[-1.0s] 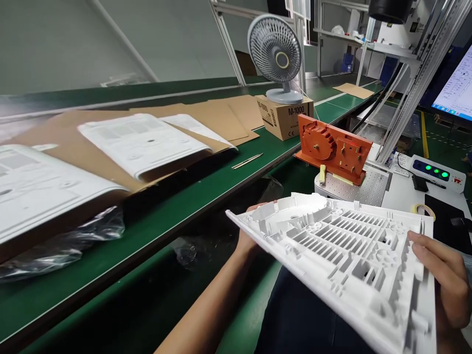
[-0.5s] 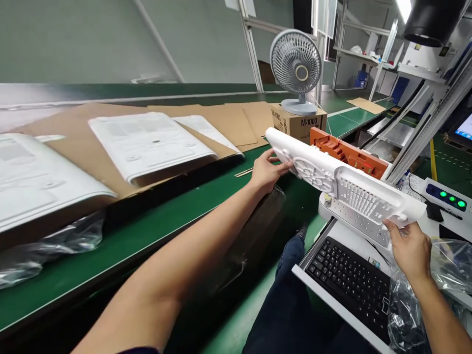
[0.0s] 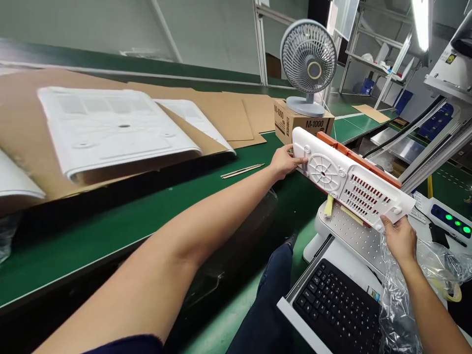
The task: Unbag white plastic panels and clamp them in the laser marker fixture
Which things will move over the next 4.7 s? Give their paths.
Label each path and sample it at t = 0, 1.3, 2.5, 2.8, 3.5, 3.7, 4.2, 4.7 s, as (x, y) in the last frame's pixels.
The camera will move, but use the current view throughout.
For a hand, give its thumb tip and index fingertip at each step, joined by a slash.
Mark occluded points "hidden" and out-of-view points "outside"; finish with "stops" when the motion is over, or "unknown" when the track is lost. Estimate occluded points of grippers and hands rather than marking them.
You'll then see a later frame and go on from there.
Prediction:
clear plastic bag: (417, 290) outside outside outside outside outside outside outside
left hand: (312, 161)/(302, 149) (333, 252)/(331, 240) unknown
right hand: (384, 216)/(389, 218) outside unknown

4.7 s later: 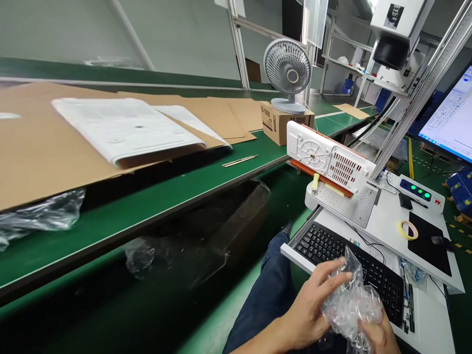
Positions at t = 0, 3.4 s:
white plastic vented panel: (329, 159) (320, 166)
clear plastic bag: (353, 303) (362, 188)
left hand: (342, 306)/(348, 283) (289, 156)/(278, 149)
right hand: (357, 309)/(358, 299) (351, 190)/(357, 192)

